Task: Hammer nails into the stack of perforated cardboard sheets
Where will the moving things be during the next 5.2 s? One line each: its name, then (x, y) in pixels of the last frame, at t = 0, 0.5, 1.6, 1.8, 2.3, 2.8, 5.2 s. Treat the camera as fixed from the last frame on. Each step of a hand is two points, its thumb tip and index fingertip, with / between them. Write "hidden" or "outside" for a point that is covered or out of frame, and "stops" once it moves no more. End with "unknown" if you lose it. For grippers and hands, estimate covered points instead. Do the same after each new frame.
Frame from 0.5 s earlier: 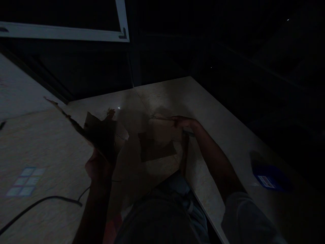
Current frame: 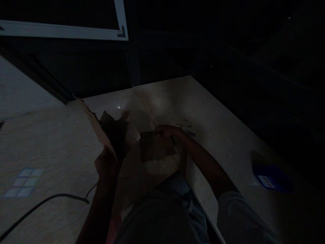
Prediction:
stack of brown cardboard sheets: hidden (148, 141) (164, 141) (163, 140) (156, 142) (155, 142) (242, 201)
right hand: (162, 139)/(157, 135) (162, 139)/(159, 136) (175, 154)/(180, 150) (171, 149)/(175, 146) (159, 151)/(161, 151) (169, 139)/(170, 138) (265, 218)/(267, 213)

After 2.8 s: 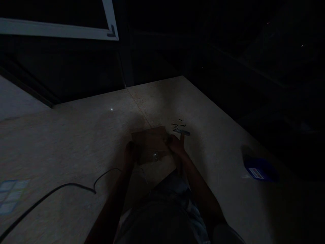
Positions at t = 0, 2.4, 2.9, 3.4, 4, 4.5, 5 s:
stack of brown cardboard sheets: (151, 144) (233, 194) (229, 193) (230, 191) (230, 192) stops
left hand: (138, 144)/(137, 144) (224, 176)/(222, 164) (228, 194)/(234, 183) (232, 195)/(235, 183) (221, 190)/(225, 177) (223, 198)/(227, 193) (228, 203)/(231, 196)
right hand: (165, 140)/(166, 138) (257, 208)/(258, 203) (231, 199)/(237, 190) (235, 200)/(253, 196) (243, 208)/(256, 206) (231, 205)/(234, 197) (232, 207)/(233, 196)

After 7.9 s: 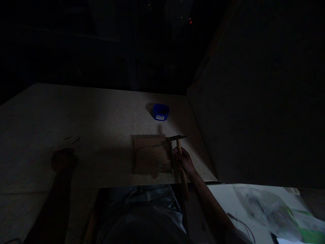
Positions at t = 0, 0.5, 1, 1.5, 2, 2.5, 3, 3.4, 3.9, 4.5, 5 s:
wooden-handled hammer: (180, 153) (179, 156) (179, 159) (178, 160) (178, 160) (178, 159) (171, 156) (171, 155) (174, 156) (171, 155) (172, 154)
small dark nail: hidden (137, 144) (161, 143) (161, 146) stops
left hand: (82, 147)/(74, 153) (145, 141)/(142, 142) (162, 140)/(161, 141) (162, 145)/(161, 145) (161, 146)/(162, 144) (161, 147)/(162, 142) stops
right hand: (175, 150)/(175, 151) (173, 154)/(175, 154) (174, 156)/(174, 156) (172, 159)/(173, 158) (171, 158)/(172, 157) (176, 156)/(172, 153) (170, 155)/(166, 155) (169, 154)/(167, 157) stops

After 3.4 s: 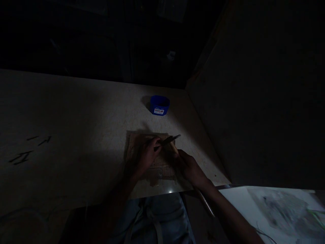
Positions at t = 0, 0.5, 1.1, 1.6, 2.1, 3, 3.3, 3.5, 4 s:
wooden-handled hammer: (177, 155) (181, 156) (176, 155) (178, 154) (183, 154) (183, 158) (180, 155) (175, 153) (181, 152)
right hand: (175, 154)/(171, 158) (176, 154)/(172, 155) (174, 153)/(172, 158) (174, 152)/(171, 157) (181, 148)/(177, 150) (181, 158)/(175, 160) (177, 155)/(172, 156) (172, 153)/(171, 158) (178, 148)/(175, 152)

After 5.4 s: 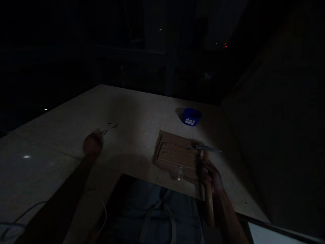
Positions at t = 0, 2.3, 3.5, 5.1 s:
wooden-handled hammer: (206, 165) hidden (203, 157) (207, 157)

